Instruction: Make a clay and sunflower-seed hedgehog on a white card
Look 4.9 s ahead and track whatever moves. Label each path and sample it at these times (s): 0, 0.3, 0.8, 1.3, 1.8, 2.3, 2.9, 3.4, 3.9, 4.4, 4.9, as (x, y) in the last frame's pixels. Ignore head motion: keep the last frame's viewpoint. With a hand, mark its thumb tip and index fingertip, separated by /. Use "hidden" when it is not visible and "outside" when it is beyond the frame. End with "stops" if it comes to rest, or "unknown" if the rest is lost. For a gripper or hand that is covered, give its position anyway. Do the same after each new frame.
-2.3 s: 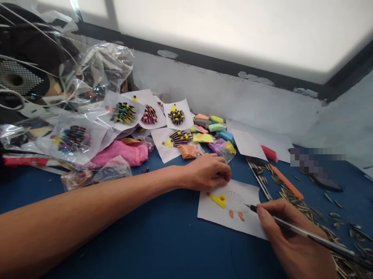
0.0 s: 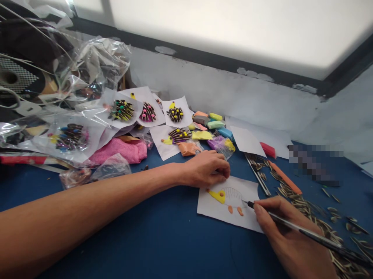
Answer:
black and clear ballpoint pen: (306, 232) (306, 233) (308, 230) (308, 232) (312, 232) (310, 232) (308, 233) (298, 231) (291, 230) (294, 231) (296, 230)
right hand: (256, 204)/(254, 212) (257, 205)/(256, 215) (262, 203)/(258, 206) (258, 204)/(258, 213) (264, 205)/(262, 215) (260, 205)/(260, 216) (258, 203)/(257, 213) (246, 202)/(245, 210) (245, 204)/(243, 209) (246, 205)/(244, 212) (246, 203)/(244, 209)

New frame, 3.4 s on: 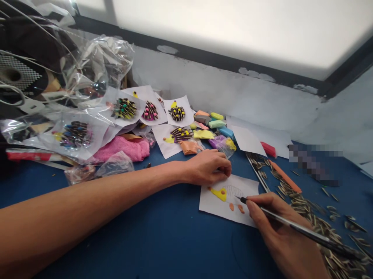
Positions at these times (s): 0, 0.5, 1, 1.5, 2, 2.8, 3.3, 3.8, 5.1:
black and clear ballpoint pen: (298, 227) (292, 226) (294, 227) (296, 226) (298, 228) (301, 228) (303, 228) (306, 228) (307, 227)
right hand: (247, 199)/(246, 207) (246, 201)/(244, 207) (247, 203)/(245, 210) (247, 200)/(245, 207) (248, 201)/(248, 210) (251, 200)/(249, 210) (252, 201)/(252, 211) (255, 200)/(254, 210) (260, 202)/(259, 213)

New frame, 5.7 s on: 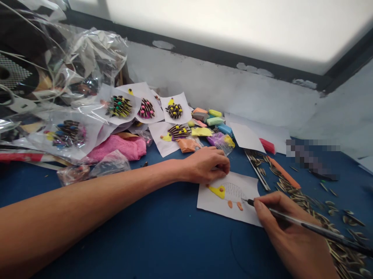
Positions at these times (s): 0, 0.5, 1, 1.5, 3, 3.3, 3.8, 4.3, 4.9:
black and clear ballpoint pen: (307, 226) (311, 225) (310, 225) (311, 227) (300, 226) (294, 223) (287, 222) (286, 223) (287, 225)
right hand: (256, 200)/(256, 211) (263, 200)/(261, 211) (259, 199)/(258, 211) (260, 200)/(260, 215) (252, 198)/(251, 206) (246, 198)/(245, 206) (243, 199)/(243, 207) stops

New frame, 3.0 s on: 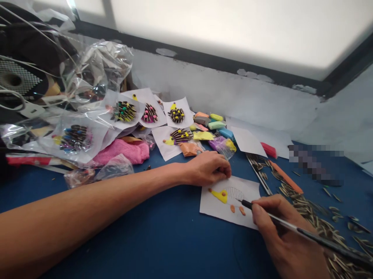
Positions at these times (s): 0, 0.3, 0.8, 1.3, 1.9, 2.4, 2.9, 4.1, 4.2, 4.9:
black and clear ballpoint pen: (302, 232) (296, 228) (290, 228) (288, 229) (289, 231) (296, 230) (292, 230) (298, 230) stops
right hand: (254, 203)/(253, 211) (248, 203)/(247, 211) (245, 204)/(245, 212) (244, 203)/(244, 212) (245, 205)/(245, 215) (248, 204)/(248, 213) (246, 204)/(247, 213) (251, 205)/(250, 213) (250, 204)/(249, 211) (251, 205)/(251, 215)

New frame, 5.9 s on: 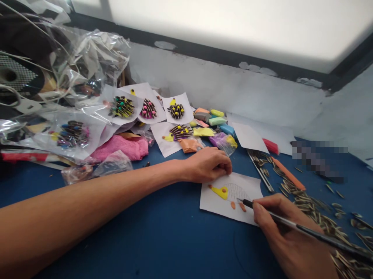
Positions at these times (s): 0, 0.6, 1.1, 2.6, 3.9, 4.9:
black and clear ballpoint pen: (303, 229) (305, 231) (306, 227) (307, 226) (310, 227) (312, 227)
right hand: (255, 202)/(254, 212) (254, 204)/(255, 215) (258, 202)/(259, 213) (260, 200)/(259, 213) (267, 201)/(268, 218) (267, 201)/(266, 216)

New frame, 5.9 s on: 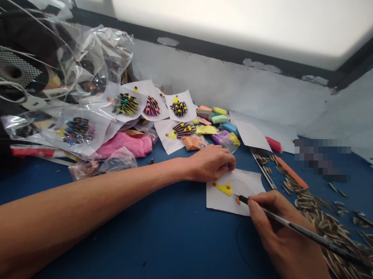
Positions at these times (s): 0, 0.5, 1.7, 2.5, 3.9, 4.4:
black and clear ballpoint pen: (299, 229) (299, 227) (307, 227) stops
right hand: (250, 199)/(248, 206) (249, 197)/(249, 206) (262, 199)/(263, 209) (255, 200)/(255, 210) (257, 200)/(258, 211) (259, 201)/(259, 212)

